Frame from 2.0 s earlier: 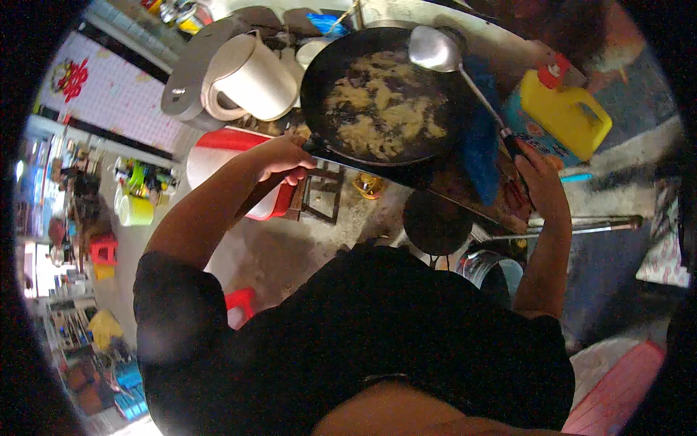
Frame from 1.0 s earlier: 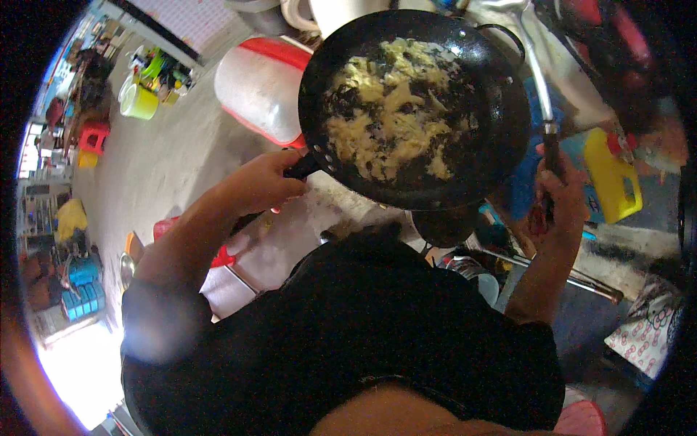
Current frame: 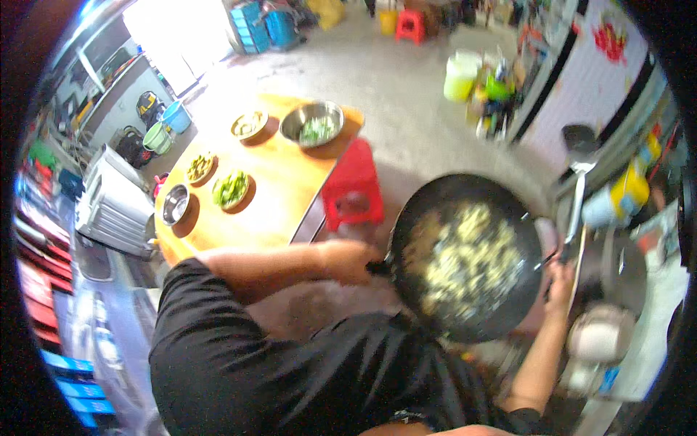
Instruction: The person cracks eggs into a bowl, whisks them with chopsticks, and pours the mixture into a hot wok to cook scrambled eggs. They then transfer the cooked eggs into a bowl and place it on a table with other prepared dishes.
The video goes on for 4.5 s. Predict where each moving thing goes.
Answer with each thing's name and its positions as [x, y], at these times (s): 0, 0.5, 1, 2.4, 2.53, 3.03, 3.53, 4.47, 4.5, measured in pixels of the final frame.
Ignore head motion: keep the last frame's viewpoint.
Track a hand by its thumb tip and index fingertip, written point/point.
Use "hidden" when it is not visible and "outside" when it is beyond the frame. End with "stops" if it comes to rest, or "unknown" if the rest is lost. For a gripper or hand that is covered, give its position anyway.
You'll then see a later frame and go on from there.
black wok: [466, 257] [397, 150] [340, 108] [347, 101] [347, 102] [350, 97] [347, 95] [328, 86] [328, 85]
metal spatula with black handle: [576, 207] [463, 85] [408, 54] [370, 35] [370, 35] [364, 32] [346, 30] [315, 31] [313, 31]
left hand: [369, 284]/[372, 277] [334, 217]/[336, 214] [308, 169]/[307, 168] [332, 164]/[332, 163] [334, 163]/[333, 163] [339, 161]/[337, 161] [339, 160]/[339, 160] [341, 151]/[338, 154] [341, 150]/[338, 153]
right hand: [557, 266]/[562, 253] [472, 126]/[469, 123] [415, 83]/[414, 82] [384, 57]/[384, 57] [384, 57]/[384, 57] [378, 49]/[379, 52] [361, 44]/[365, 48] [322, 37]/[328, 41] [320, 36]/[325, 40]

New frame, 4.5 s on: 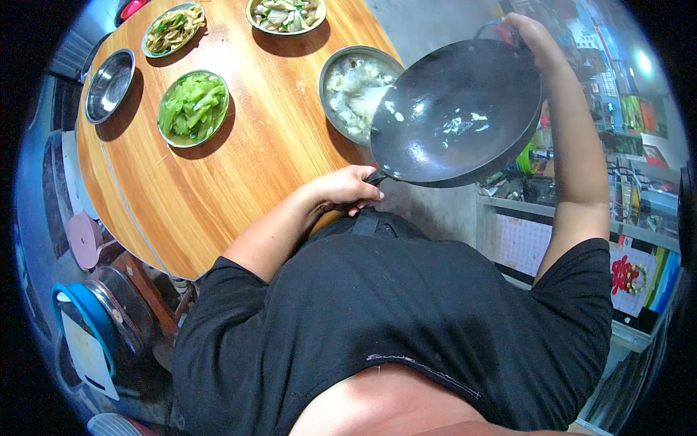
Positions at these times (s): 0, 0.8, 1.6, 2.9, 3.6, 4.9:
black wok: [456, 113] [475, 150] [412, 308] outside outside hidden
metal spatula with black handle: [506, 7] hidden [478, 352] outside hidden hidden
large steel bowl: [359, 94] [359, 94] [359, 94] [359, 94] [359, 94] [344, 62]
left hand: [381, 196]/[375, 194] [378, 216]/[379, 210] [309, 296]/[308, 282] [359, 418]/[360, 415] [395, 402]/[400, 393] [309, 74]/[304, 58]
right hand: [506, 21]/[502, 29] [556, 75]/[546, 77] [425, 378]/[431, 372] outside outside [388, 76]/[379, 75]

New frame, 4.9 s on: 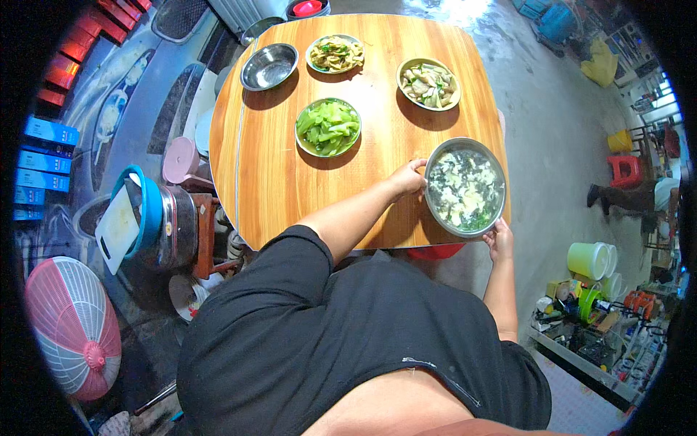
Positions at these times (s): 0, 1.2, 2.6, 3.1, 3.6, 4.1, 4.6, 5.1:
large steel bowl: [465, 187] [399, 153] [359, 122] stops
left hand: [428, 185]/[432, 165] [355, 170]/[351, 148] [359, 204]/[366, 178] [451, 302]/[442, 292] [514, 279]/[501, 272] [589, 209]/[581, 201] [551, 173]/[542, 172] [559, 70]/[553, 68]
right hand: [498, 218]/[491, 214] [450, 170]/[442, 165] [445, 261]/[441, 275] [479, 372]/[469, 377] [546, 322]/[538, 325] [585, 291]/[580, 295] [611, 161]/[609, 158] [611, 133]/[608, 135]

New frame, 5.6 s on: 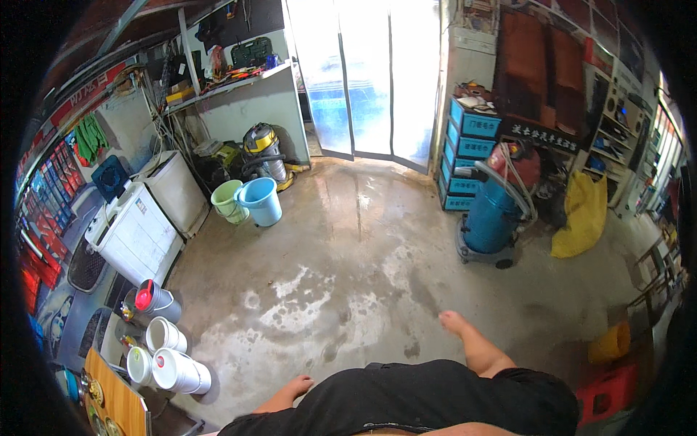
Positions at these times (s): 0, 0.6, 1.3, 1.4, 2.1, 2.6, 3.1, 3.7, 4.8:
spiral notebook: hidden [469, 101] [469, 101] [469, 101] [469, 101] [469, 101] [472, 102] [472, 99] [404, 86]
pen: hidden hidden hidden hidden [483, 109] [483, 101] [477, 104] [474, 105] [415, 87]
left hand: [316, 388]/[311, 386] [342, 218]/[339, 221] [359, 176]/[356, 178] [365, 163]/[363, 164] [391, 144]/[387, 146] [459, 99]/[460, 100] [467, 102]/[468, 105] [471, 99]/[472, 101] [397, 86]/[398, 85]
right hand: [441, 319]/[440, 321] [460, 278]/[462, 283] [465, 112]/[466, 116] [469, 107]/[471, 111] [481, 104]/[483, 109] [483, 101]/[481, 103] [476, 104]/[478, 104] [472, 103]/[472, 104] [411, 88]/[412, 88]

